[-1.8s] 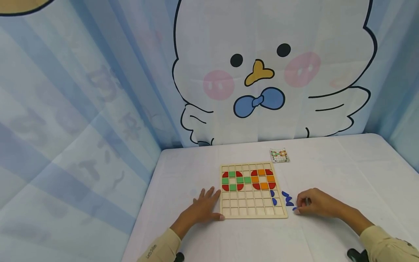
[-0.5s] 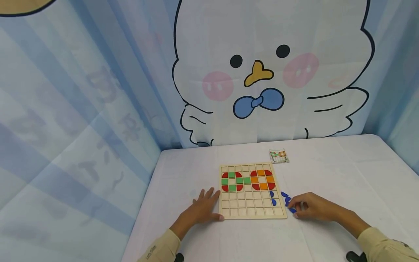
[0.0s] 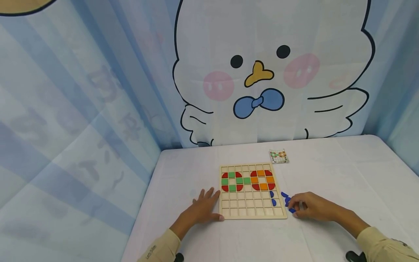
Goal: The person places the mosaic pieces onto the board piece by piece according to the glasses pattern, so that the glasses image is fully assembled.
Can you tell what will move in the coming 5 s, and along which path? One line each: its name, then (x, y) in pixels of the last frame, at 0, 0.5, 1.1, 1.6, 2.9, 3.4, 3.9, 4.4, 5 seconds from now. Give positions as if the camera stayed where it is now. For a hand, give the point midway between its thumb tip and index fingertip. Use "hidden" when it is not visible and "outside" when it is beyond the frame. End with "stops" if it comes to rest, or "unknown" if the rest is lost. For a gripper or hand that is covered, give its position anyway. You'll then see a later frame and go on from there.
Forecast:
blue semicircle mosaic piece: (292, 210) (292, 208) (280, 208) (270, 208) stops
right hand: (290, 212) (288, 210) (277, 210) (268, 210) (270, 211) (283, 192) stops

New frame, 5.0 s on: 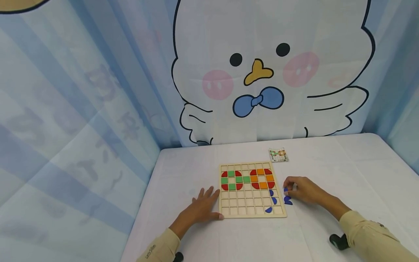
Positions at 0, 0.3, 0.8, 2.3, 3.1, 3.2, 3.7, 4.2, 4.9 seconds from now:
blue semicircle mosaic piece: (285, 190) (284, 190) (276, 185) (227, 193) stops
right hand: (284, 191) (283, 192) (274, 187) (227, 194) (227, 193) (228, 192) (256, 188) (285, 197) (284, 195)

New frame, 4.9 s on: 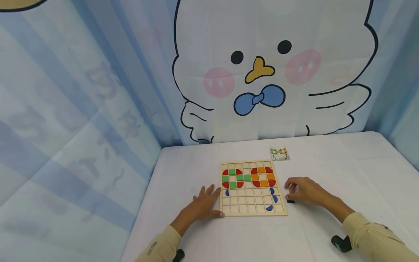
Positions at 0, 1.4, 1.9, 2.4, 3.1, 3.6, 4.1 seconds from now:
blue semicircle mosaic piece: (287, 197) (288, 192) (287, 191) (286, 189) (250, 192) (230, 197) (227, 200)
right hand: (285, 194) (290, 195) (287, 194) (284, 192) (250, 192) (230, 198) (227, 199)

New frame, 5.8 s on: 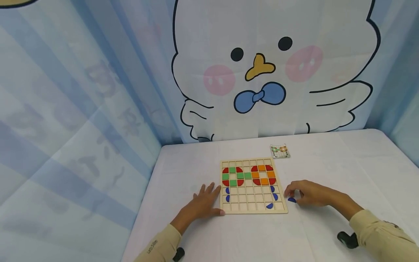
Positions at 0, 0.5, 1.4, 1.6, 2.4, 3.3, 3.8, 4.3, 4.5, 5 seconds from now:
blue semicircle mosaic piece: (292, 200) (290, 203) (294, 203) (294, 202) (291, 193) (257, 197) (239, 203) (233, 205) stops
right hand: (290, 201) (290, 203) (292, 205) (292, 204) (287, 195) (255, 198) (238, 204) (232, 207) stops

